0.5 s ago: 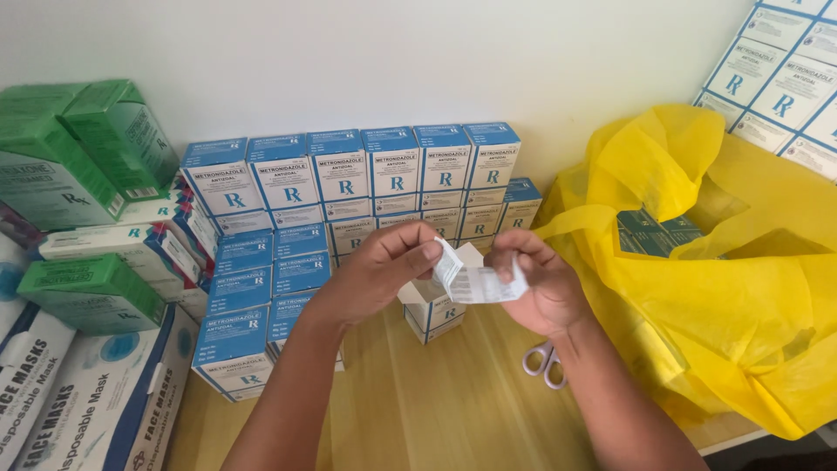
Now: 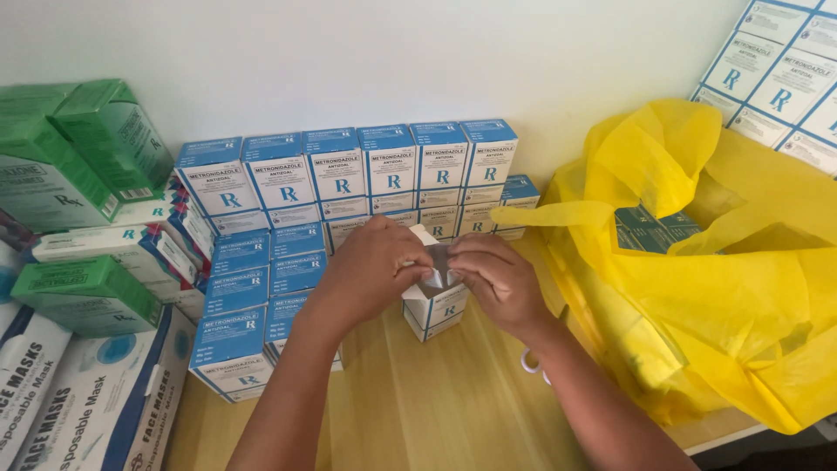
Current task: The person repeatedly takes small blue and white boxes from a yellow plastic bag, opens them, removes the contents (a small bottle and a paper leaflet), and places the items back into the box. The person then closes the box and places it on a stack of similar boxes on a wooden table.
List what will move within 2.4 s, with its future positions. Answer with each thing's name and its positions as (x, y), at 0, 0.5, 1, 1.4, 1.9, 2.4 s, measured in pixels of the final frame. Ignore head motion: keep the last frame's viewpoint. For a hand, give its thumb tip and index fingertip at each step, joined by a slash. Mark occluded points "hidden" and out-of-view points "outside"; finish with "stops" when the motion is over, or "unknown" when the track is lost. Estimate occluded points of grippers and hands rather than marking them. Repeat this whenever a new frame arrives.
left hand: (426, 272)/(425, 270) (427, 283)/(425, 281) (392, 254)/(383, 231) (433, 273)/(414, 224) (444, 270)/(444, 239) (436, 289)/(431, 277)
right hand: (454, 273)/(454, 261) (448, 278)/(441, 275) (488, 243)/(493, 211) (459, 270)/(480, 218) (481, 257)/(466, 236) (459, 279)/(455, 271)

